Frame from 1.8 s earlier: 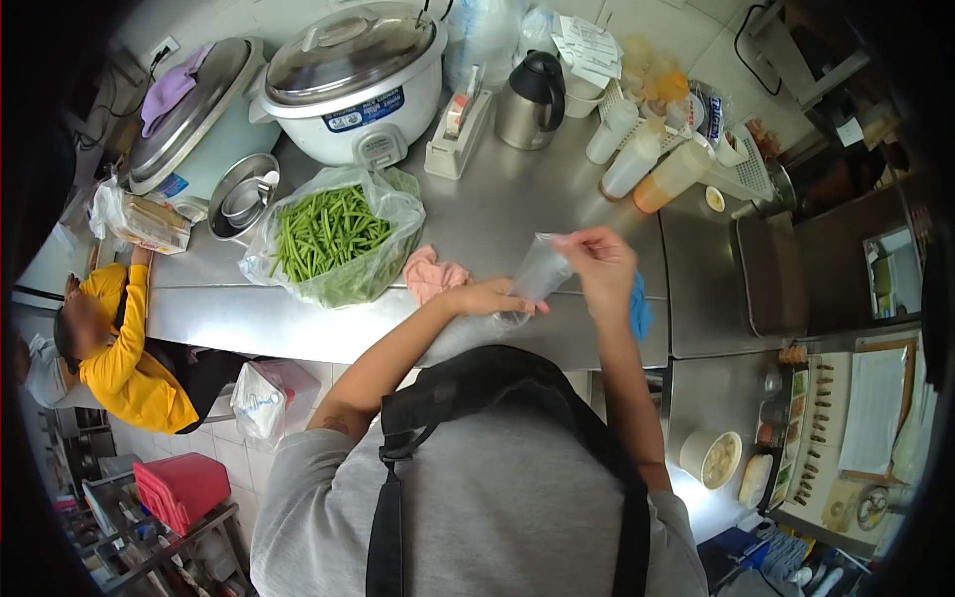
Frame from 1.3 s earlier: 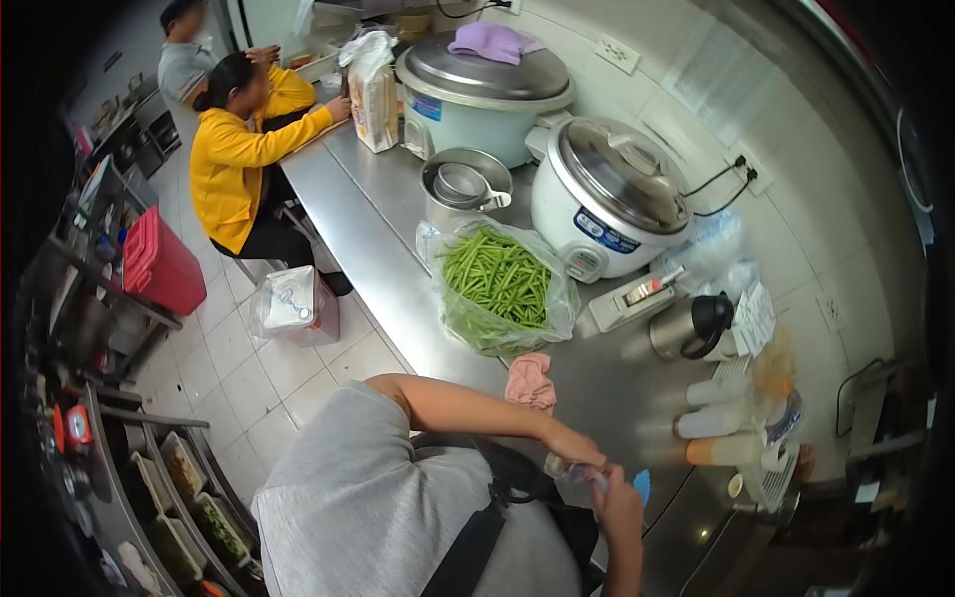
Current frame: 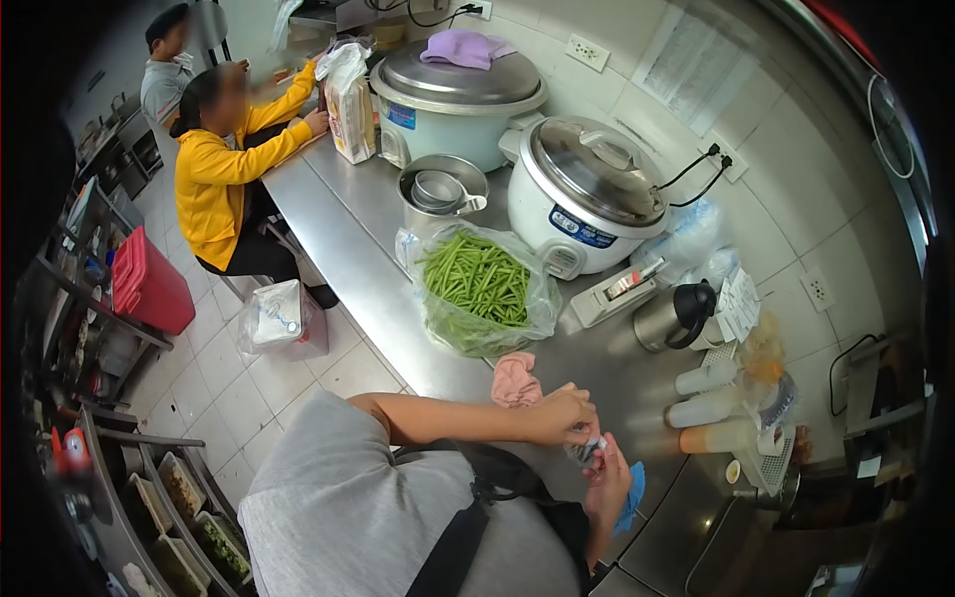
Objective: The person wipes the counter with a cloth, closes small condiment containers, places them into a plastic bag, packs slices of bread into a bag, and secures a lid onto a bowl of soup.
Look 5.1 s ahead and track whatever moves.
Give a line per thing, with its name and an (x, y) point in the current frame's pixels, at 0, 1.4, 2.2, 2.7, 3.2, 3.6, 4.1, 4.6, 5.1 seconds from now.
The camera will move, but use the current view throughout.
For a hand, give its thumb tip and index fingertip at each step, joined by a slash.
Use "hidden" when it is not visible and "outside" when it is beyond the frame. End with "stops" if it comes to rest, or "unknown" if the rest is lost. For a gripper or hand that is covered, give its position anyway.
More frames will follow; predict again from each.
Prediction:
small clear bag with condiment cups: (586, 448) (542, 471) (591, 421) (582, 417) (582, 417) (582, 417) (582, 417) (582, 417) hidden
clear plastic bag: hidden hidden hidden hidden (791, 213) (471, 292) (332, 186) (346, 137) (334, 74)
left hand: (586, 441)/(590, 438) (546, 462)/(545, 470) (589, 426)/(603, 407) (503, 433)/(496, 426) (487, 377)/(483, 351) (421, 328)/(419, 292) (326, 189)/(339, 169) (320, 221)/(353, 168) (325, 59)/(329, 61)
right hand: (609, 446)/(601, 436) (591, 461)/(594, 460) (682, 408)/(673, 410) (717, 244)/(733, 229) (822, 225)/(822, 216) (522, 214)/(512, 207) (332, 222)/(333, 214) (343, 135)/(344, 134) (319, 69)/(324, 63)

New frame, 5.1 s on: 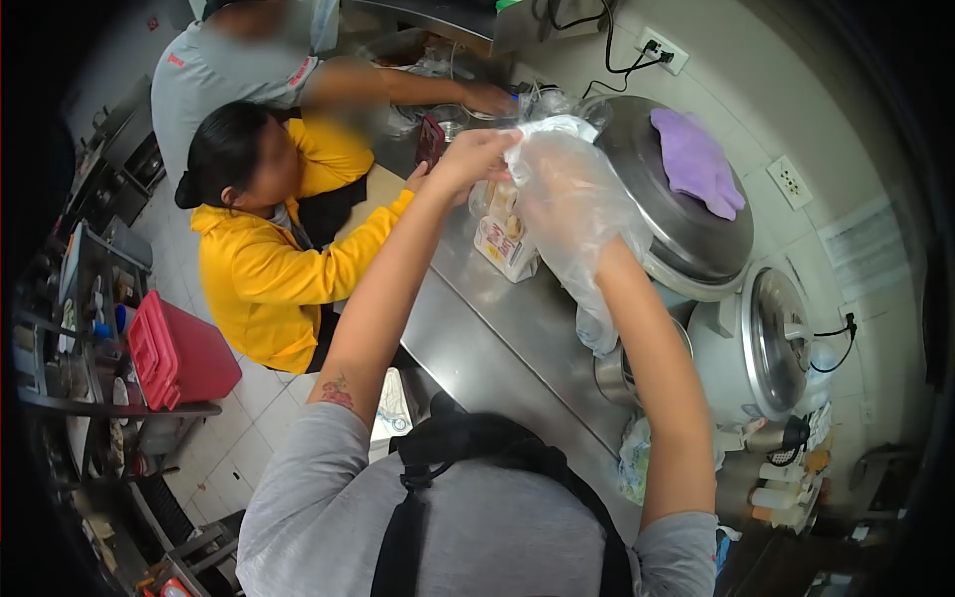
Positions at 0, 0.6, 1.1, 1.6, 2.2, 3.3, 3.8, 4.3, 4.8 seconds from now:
clear plastic bag: (579, 221) (539, 234) (573, 265) (609, 267) (609, 270) (614, 287) (611, 293) (587, 275) (607, 286)
white printed bag of sliced bread: (512, 216) (498, 188) (511, 219) (548, 243) (552, 249) (561, 259) (566, 263) (548, 252) (552, 262)
left hand: (508, 135)/(502, 131) (493, 109)/(509, 115) (488, 251)/(463, 172) (505, 280)/(500, 210) (523, 285)/(517, 211) (528, 274)/(517, 219) (530, 279)/(527, 224) (512, 270)/(513, 217) (503, 275)/(512, 212)
right hand: (537, 191)/(539, 170) (501, 215)/(497, 193) (515, 229)/(518, 209) (582, 253)/(583, 226) (580, 249)/(580, 225) (568, 271)/(568, 244) (563, 282)/(563, 250) (539, 268)/(548, 238) (557, 290)/(574, 265)

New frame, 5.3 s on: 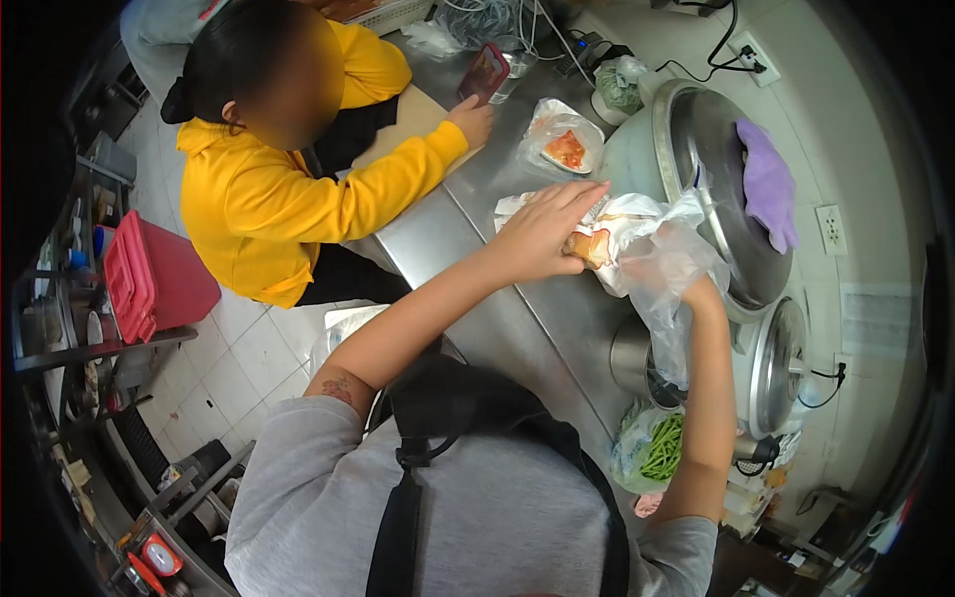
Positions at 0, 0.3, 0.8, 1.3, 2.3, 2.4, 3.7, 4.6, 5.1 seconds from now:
clear plastic bag: (670, 284) (682, 300) (684, 308) (683, 299) (665, 288) (664, 284) (759, 295) (571, 428) (580, 556)
white printed bag of sliced bread: (601, 236) (611, 249) (612, 251) (611, 246) (591, 246) (587, 244) (598, 193) stops
stack of bread slices: hidden hidden hidden hidden hidden hidden (717, 233) (592, 375) (612, 543)
left hand: (579, 258)/(611, 188) (579, 267)/(617, 206) (587, 269)/(605, 214) (578, 262)/(607, 212) (558, 261)/(569, 223) (557, 255)/(563, 217) (556, 224)/(566, 168) (586, 371)/(614, 307) (654, 524)/(669, 506)
right hand: (625, 267)/(643, 243) (631, 280)/(650, 260) (626, 276)/(646, 257) (632, 272)/(644, 258) (611, 292)/(622, 252) (606, 288)/(617, 246) (727, 257)/(761, 237) (587, 400)/(610, 364) (613, 553)/(641, 522)

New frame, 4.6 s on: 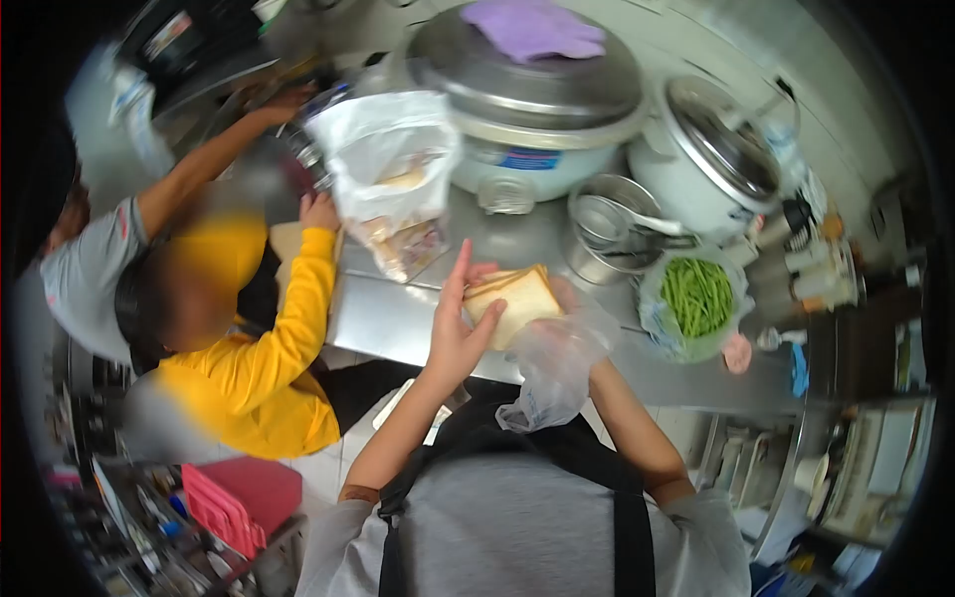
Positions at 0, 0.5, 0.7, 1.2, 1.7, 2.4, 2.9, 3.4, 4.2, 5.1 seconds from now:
small clear bag with condiment cups: (771, 339) (771, 339) (771, 339) (771, 339) (771, 339) (771, 339) (771, 339) (779, 350) (816, 361) (818, 374)
clear plastic bag: (555, 358) (682, 466) (703, 514) (716, 525) (754, 478) (816, 386) (774, 269) stops
stack of bread slices: (512, 304) (685, 428) (726, 494) (717, 527) (754, 476) (823, 384) (778, 255) (765, 272) stops
left hand: (499, 306)/(463, 243) (698, 381)/(708, 349) (735, 462)/(731, 471) (766, 515)/(765, 507) (777, 463)/(778, 465) (811, 385)/(803, 383) (775, 268)/(765, 267) (780, 367)/(788, 345) (812, 376)/(818, 358) (770, 487)/(767, 484)
right hand: (526, 327)/(534, 281) (690, 438)/(701, 385) (739, 506)/(744, 464) (718, 522)/(713, 507) (755, 476)/(758, 467) (832, 399)/(841, 397) (792, 413)/(794, 404) (718, 494)/(717, 490) (732, 515)/(733, 519) (749, 518)/(748, 517)

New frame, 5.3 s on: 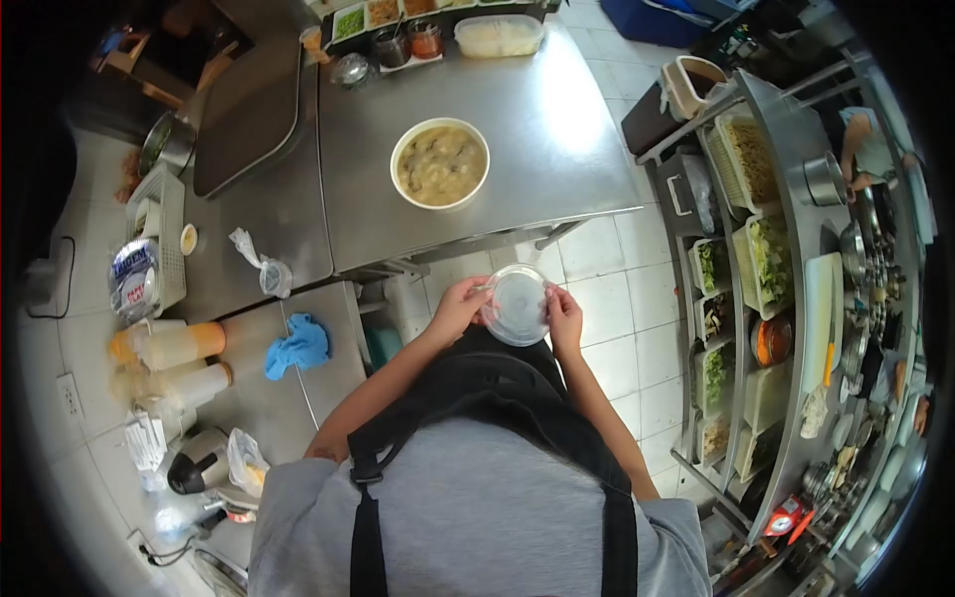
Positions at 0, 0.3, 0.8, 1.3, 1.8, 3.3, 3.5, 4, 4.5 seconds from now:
clear round plastic lid: (518, 304) (499, 307) (514, 328) (531, 177) (436, 160) stops
left hand: (487, 295)/(492, 281) (458, 295)/(472, 286) (446, 283)/(485, 300) (358, 247)/(384, 234) (397, 120)/(392, 113) (421, 217)/(411, 202) (422, 216)/(410, 206) (426, 214)/(420, 205) (396, 200)/(404, 193)
right hand: (548, 289)/(542, 287) (527, 291)/(521, 295) (550, 293)/(541, 287) (546, 170)/(534, 181) (461, 126)/(464, 120) (462, 205)/(430, 180) (457, 211)/(429, 190) (448, 210)/(431, 197) (446, 173)/(439, 151)

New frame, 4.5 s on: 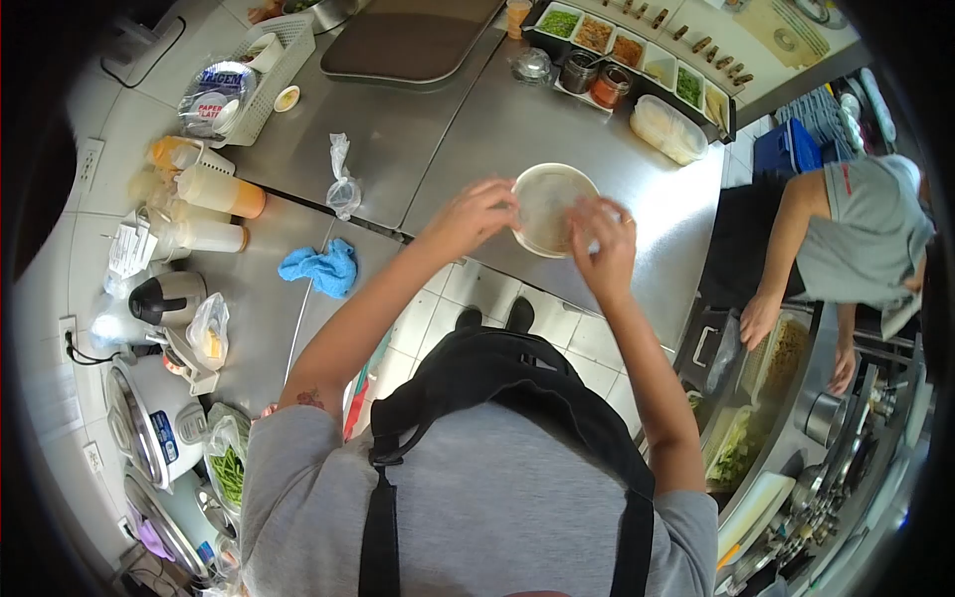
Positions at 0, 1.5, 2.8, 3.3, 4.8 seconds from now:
clear round plastic lid: (555, 209) (543, 228) (548, 237) stops
white paper bowl of soup: (555, 212) (543, 231) (550, 240) stops
left hand: (502, 222)/(514, 223) (515, 204)/(519, 188) (530, 208)/(553, 199) (537, 202)/(540, 193) (531, 202)/(535, 192)
right hand: (558, 232)/(567, 212) (560, 214)/(570, 199) (573, 205)/(570, 210) (575, 204)/(570, 208) (584, 208)/(584, 201)

